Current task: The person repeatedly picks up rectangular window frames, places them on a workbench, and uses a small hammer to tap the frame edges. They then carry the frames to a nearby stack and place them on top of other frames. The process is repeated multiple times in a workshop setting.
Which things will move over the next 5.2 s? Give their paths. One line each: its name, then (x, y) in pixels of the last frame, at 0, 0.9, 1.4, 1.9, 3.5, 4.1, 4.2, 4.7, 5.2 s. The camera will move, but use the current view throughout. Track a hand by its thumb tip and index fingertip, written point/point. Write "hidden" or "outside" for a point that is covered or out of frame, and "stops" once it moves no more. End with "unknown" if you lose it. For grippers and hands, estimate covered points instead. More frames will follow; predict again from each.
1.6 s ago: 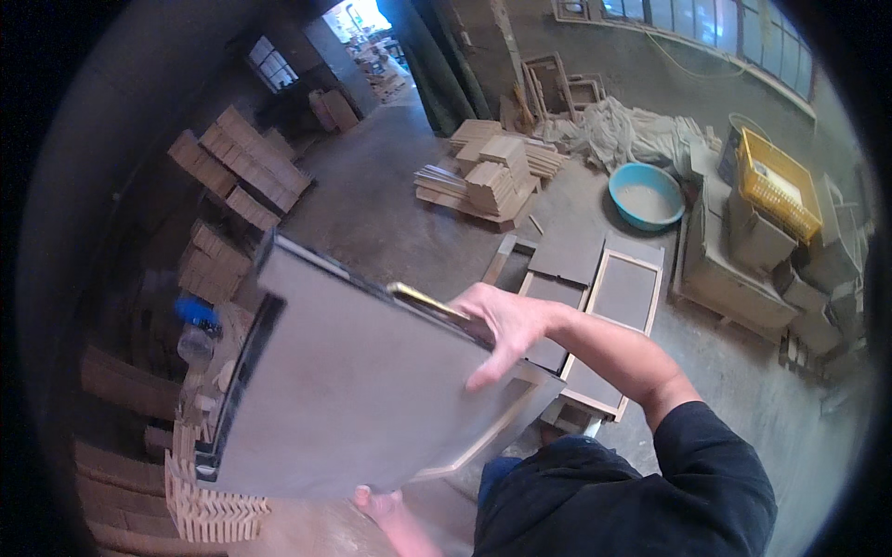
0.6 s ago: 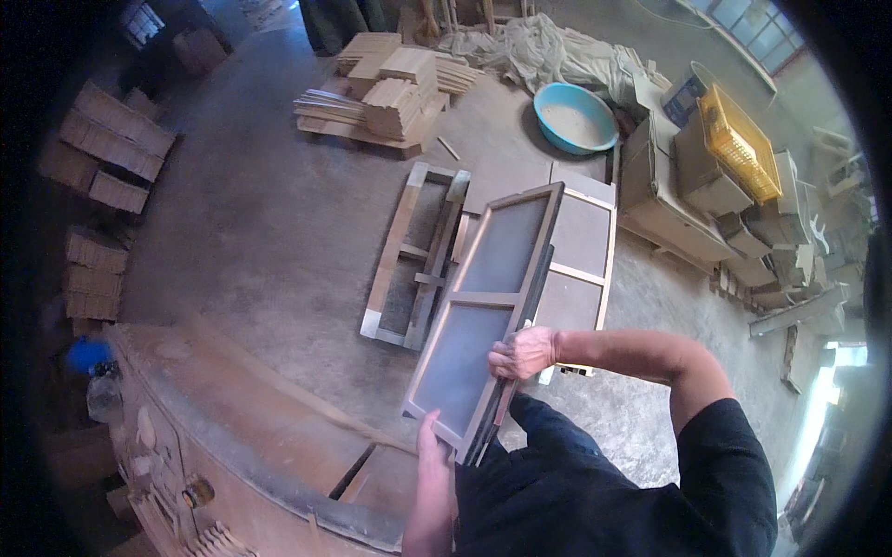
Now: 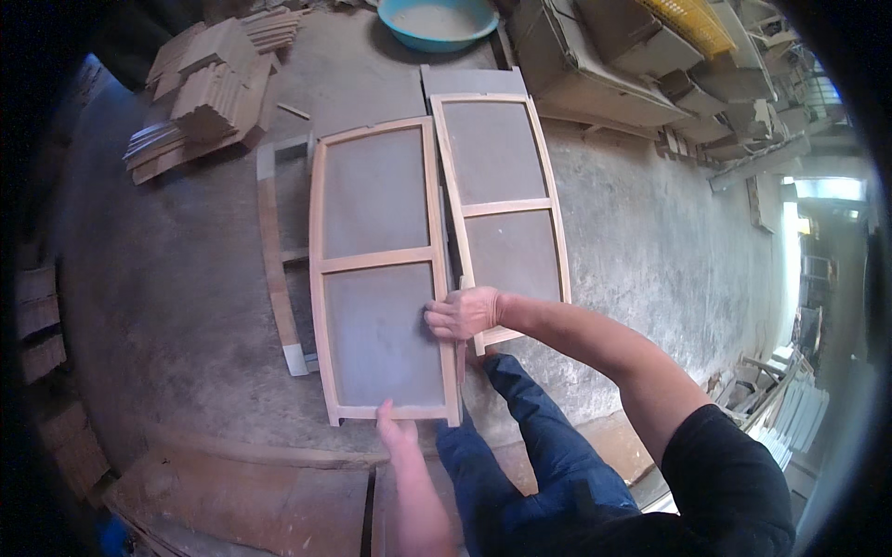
grey folding panel with wooden frame: (379, 260) (380, 239) (375, 239) (376, 235) hidden hidden hidden hidden hidden
thin reddish sanding stick: (460, 355) (552, 279) (547, 291) (556, 281) (549, 536) (558, 543) (552, 544) (540, 527) (554, 514)
left hand: (387, 401)/(382, 387) (382, 351)/(389, 350) (418, 346)/(417, 349) (430, 352)/(401, 369) (664, 440)/(662, 433) outside outside outside outside
right hand: (449, 331)/(446, 323) (558, 284)/(567, 262) (557, 297)/(564, 289) (558, 294)/(566, 282) (556, 527)/(554, 518) (561, 538)/(560, 529) (557, 539)/(557, 530) (552, 518)/(556, 507) (568, 504)/(569, 492)

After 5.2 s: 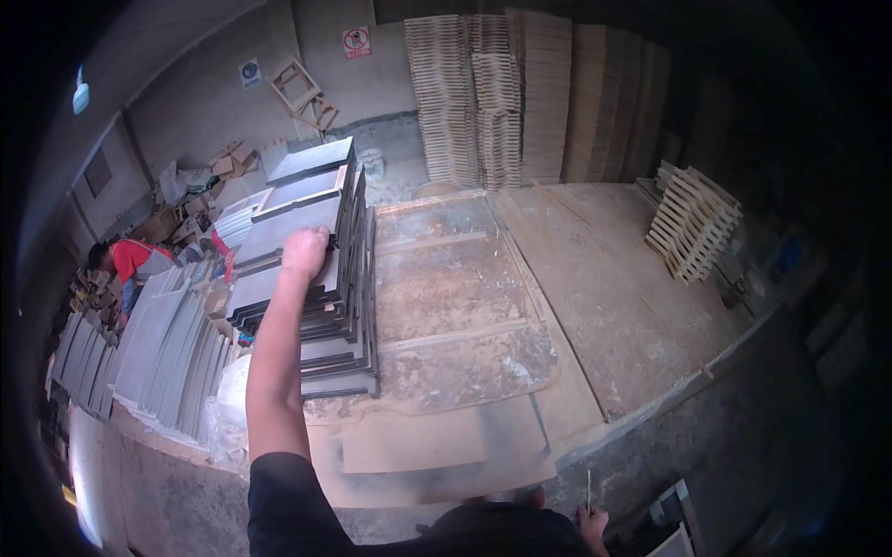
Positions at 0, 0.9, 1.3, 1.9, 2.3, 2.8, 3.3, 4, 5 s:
grey folding panel with wooden frame: (298, 202) (292, 217) (283, 242) (282, 244) (268, 262) (265, 272) (275, 273) (294, 350) (582, 334)
thin reddish sanding stick: (588, 493) (568, 463) (547, 443) (572, 457) (563, 456) (558, 451) (567, 460) (586, 429) (711, 280)
left hand: (323, 238)/(320, 239) (285, 315)/(286, 295) (253, 375)/(239, 357) (270, 316)/(275, 317) (230, 354)/(240, 348) (252, 326)/(257, 327) (269, 307)/(274, 314) (276, 419)/(272, 407) (506, 337)/(499, 307)
right hand: (580, 505)/(578, 514) (562, 473)/(563, 483) (548, 454)/(548, 464) (568, 468)/(569, 477) (563, 467)/(564, 475) (560, 465)/(561, 472) (563, 469)/(564, 476) (576, 424)/(574, 434) (688, 305)/(657, 286)

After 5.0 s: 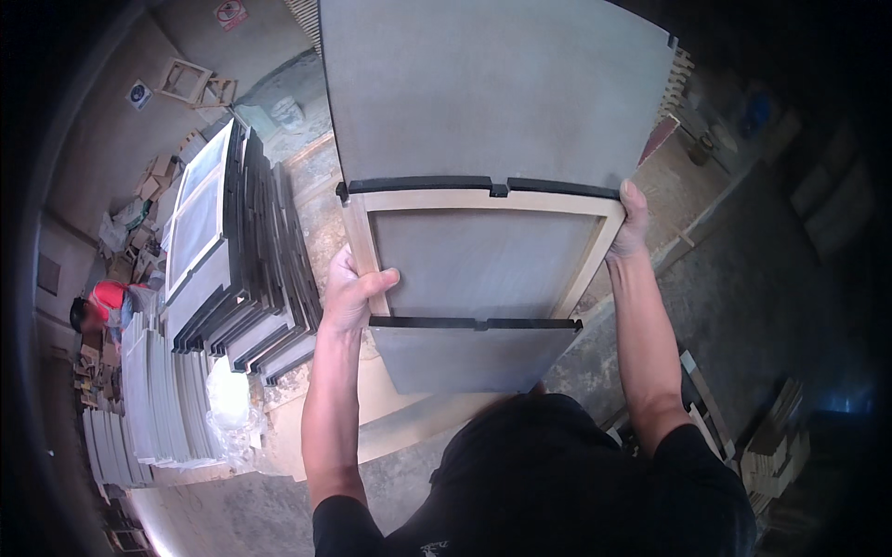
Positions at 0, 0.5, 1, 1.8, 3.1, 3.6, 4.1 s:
grey folding panel with wooden frame: (485, 244) (459, 252) (456, 234) (479, 260) (582, 258) (606, 209) (497, 242)
thin reddish sanding stick: (656, 141) (665, 213) (602, 274) (690, 224) (720, 205) (732, 189) (710, 175)
left hand: (396, 273)/(389, 235) (385, 268)/(338, 237) (508, 334)/(453, 288) (415, 335)/(370, 296) (516, 361)/(524, 361) (487, 360)/(485, 341) (436, 318)/(405, 284)
right hand: (628, 178)/(585, 158) (557, 234)/(566, 197) (479, 287)/(505, 265) (596, 231)/(612, 186) (657, 186)/(657, 176) (665, 182)/(661, 171) (641, 208)/(632, 147)

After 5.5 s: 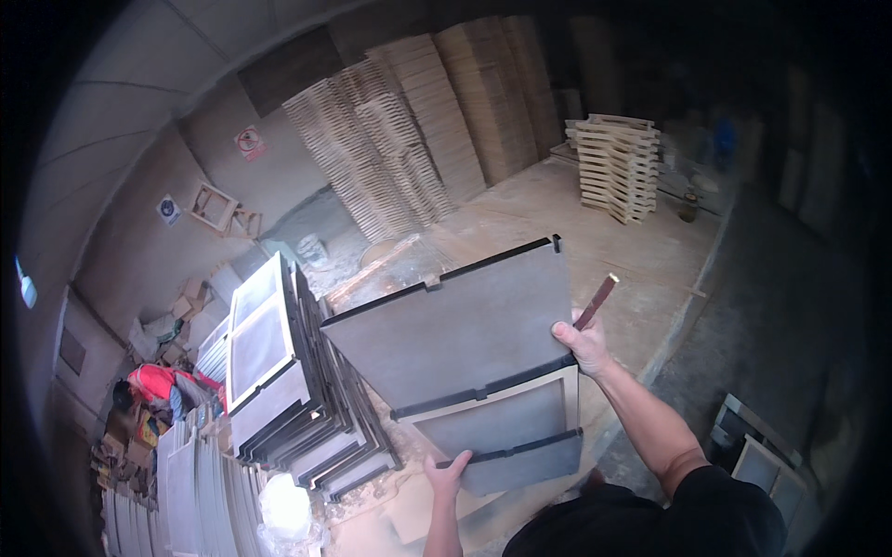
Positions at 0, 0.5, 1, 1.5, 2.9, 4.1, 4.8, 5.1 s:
grey folding panel with wooden frame: (481, 404) (471, 409) (530, 399) (661, 357) (765, 528) outside outside (722, 549)
thin reddish sanding stick: (595, 304) (589, 414) (619, 423) (731, 406) outside outside outside outside
left hand: (467, 451)/(444, 445) (451, 453)/(420, 446) (473, 445)/(434, 430) (609, 397)/(586, 383) (797, 465)/(788, 468) (712, 508)/(719, 481) (710, 507)/(694, 509) (711, 505)/(693, 505)
right hand: (553, 324)/(550, 332) (570, 431)/(582, 396) (607, 432)/(605, 417) (723, 414)/(710, 415) (768, 542)/(755, 547) outside stops

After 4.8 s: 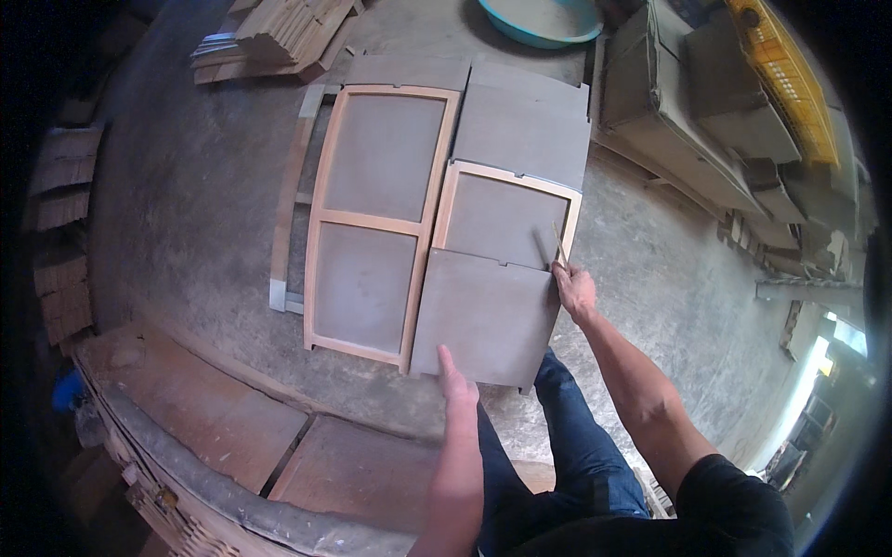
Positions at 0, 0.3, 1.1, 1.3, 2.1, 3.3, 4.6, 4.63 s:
grey folding panel with wooden frame: (507, 213) (490, 216) (484, 198) (484, 198) (484, 198) hidden hidden hidden
thin reddish sanding stick: (560, 251) (558, 267) (622, 367) (574, 406) (525, 456) (481, 497) (472, 538) (467, 543)
left hand: (439, 346)/(445, 342) (436, 353)/(441, 353) (543, 431)/(507, 415) (499, 498)/(479, 489) (537, 554)/(535, 550) outside outside outside
right hand: (553, 264)/(560, 275) (557, 280)/(562, 279) (629, 385)/(633, 378) (588, 421)/(591, 407) (543, 457)/(547, 447) (496, 497)/(501, 487) (480, 539)/(475, 531) (478, 545)/(472, 537)

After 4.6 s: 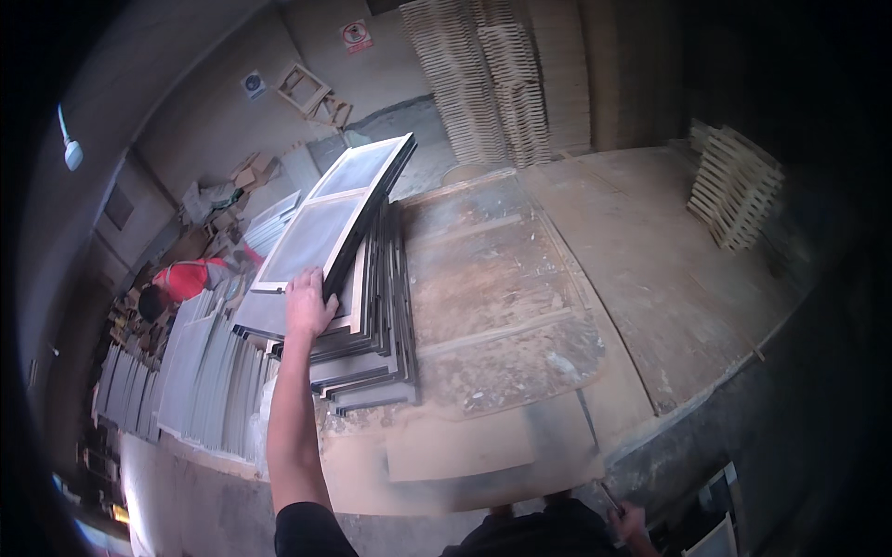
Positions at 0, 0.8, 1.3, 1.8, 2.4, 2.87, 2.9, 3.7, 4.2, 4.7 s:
grey folding panel with wooden frame: (336, 198) (332, 199) (336, 200) (358, 194) (350, 198) (397, 180) (406, 180) (550, 335) (561, 385) (592, 309)
grey folding panel with wooden frame: (265, 311) (318, 231) stops
thin reddish sanding stick: (610, 497) (414, 195) (392, 191) (418, 181) (428, 186) (478, 154) (485, 153) (644, 335) (656, 376) (718, 309)
left hand: (331, 300)/(316, 271) (392, 320)/(373, 298) (392, 319)/(375, 299) (364, 305)/(338, 286) (354, 312)/(329, 290) (336, 319)/(309, 290) (336, 320)/(310, 291) (470, 348)/(449, 328) (483, 344)/(466, 326) (531, 296)/(508, 272)
right hand: (608, 509)/(611, 506) (394, 203)/(409, 217) (372, 201)/(381, 208) (395, 198)/(403, 203) (408, 183)/(413, 196) (444, 165)/(440, 171) (451, 162)/(446, 169) (619, 337)/(600, 341) (643, 381)/(618, 386) (679, 307)/(686, 296)

